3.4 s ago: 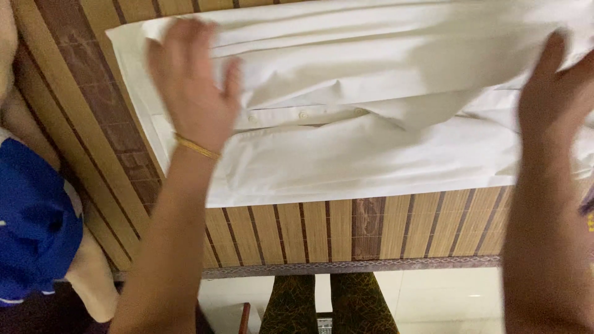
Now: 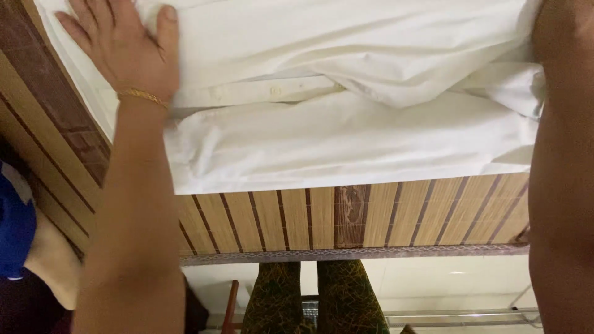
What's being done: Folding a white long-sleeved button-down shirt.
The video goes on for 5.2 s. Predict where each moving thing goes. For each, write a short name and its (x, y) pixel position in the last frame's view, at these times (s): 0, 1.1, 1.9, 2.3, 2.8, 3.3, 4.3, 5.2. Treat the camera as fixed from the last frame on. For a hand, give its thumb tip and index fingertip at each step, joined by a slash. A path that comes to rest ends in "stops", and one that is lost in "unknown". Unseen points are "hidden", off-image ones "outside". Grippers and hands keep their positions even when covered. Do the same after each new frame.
white button-down shirt: (339, 93) (339, 93) (339, 93) (339, 93) (339, 93) (314, 99) (366, 119) (377, 140)
left hand: (180, 5)/outside (248, 150)/(223, 115) (131, 128)/(70, 109) (133, 133)/(75, 94) (93, 103)/(58, 84) (127, 22)/(88, 15) (273, 9)/(270, 28) (353, 94)/(308, 54)
right hand: (494, 11)/outside (382, 118)/(408, 85) (165, 40)/outside (168, 47)/outside (183, 153)/(183, 117) (163, 190)/(142, 164) (317, 197)/(313, 193) (383, 102)/(389, 77)

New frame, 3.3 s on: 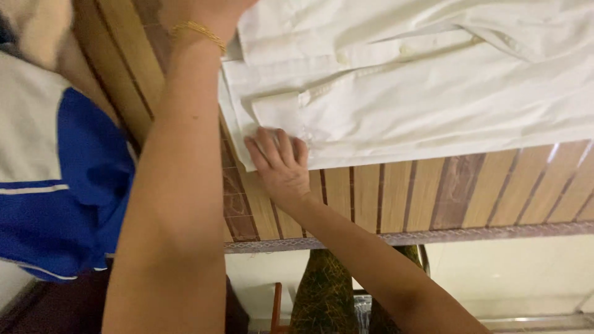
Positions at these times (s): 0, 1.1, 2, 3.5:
white button-down shirt: (408, 74) (483, 86) (530, 95) (526, 64)
left hand: outside outside (494, 51)/(462, 4) outside
right hand: (264, 167)/(252, 138) (428, 169)/(426, 164) (545, 50)/(553, 23) (434, 61)/(424, 37)

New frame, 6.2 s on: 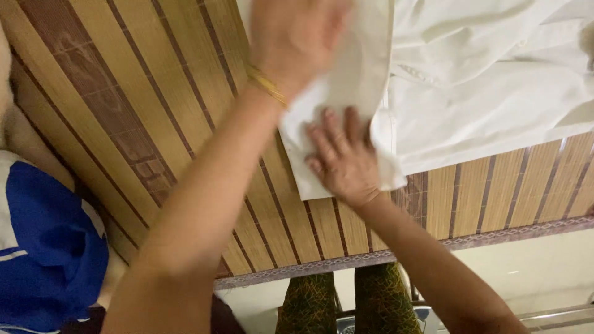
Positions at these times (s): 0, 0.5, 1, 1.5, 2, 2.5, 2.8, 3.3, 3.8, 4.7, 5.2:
white button-down shirt: (418, 79) (418, 79) (429, 74) (449, 73) (457, 76) (519, 76) (517, 70) (510, 60) (510, 60) (510, 60) (514, 50)
right hand: (302, 164)/(307, 125) (334, 156)/(352, 117) (337, 27)/outside outside (428, 117)/(432, 75) (421, 234)/(513, 196) (486, 179)/(514, 141) (510, 151)/(557, 122) (419, 155)/(447, 118) (459, 97)/(503, 49) (466, 51)/outside

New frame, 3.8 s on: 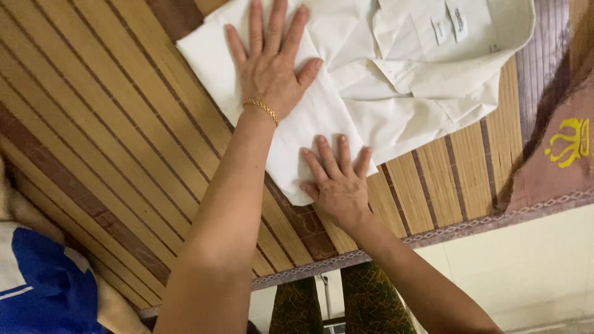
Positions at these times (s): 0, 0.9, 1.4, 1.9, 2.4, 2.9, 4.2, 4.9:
white button-down shirt: (353, 83) (353, 83) (344, 77) (333, 82) (374, 56) (367, 63) (361, 87) (367, 84)
left hand: (317, 56)/(300, 5) (238, 100)/(205, 87) (268, 128)/(259, 116) (319, 140)/(281, 108) (420, 71)/(391, 26) outside (320, 65)/(293, 24) (276, 61)/(260, 73)
right hand: (297, 181)/(303, 147) (284, 133)/(299, 88) (274, 95)/(290, 46) (323, 105)/(298, 80) (507, 82)/(472, 58) (436, 107)/(440, 96) (450, 138)/(503, 124) (485, 112)/(485, 108)

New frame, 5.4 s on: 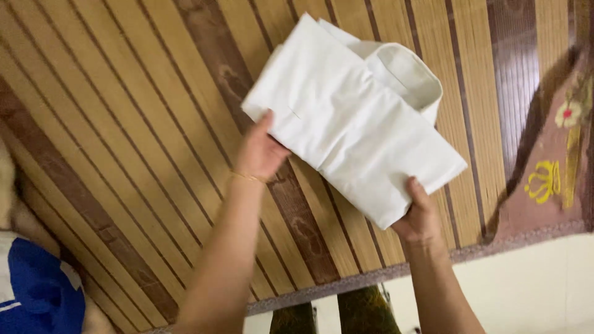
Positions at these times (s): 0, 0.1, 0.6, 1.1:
white button-down shirt: (355, 121) (360, 119) (338, 36) hidden
left hand: (273, 108)/(287, 100) (273, 103)/(286, 99) outside (229, 137)/(173, 109)
right hand: (412, 183)/(392, 160) (416, 177)/(398, 157) (414, 93)/(402, 60) unknown

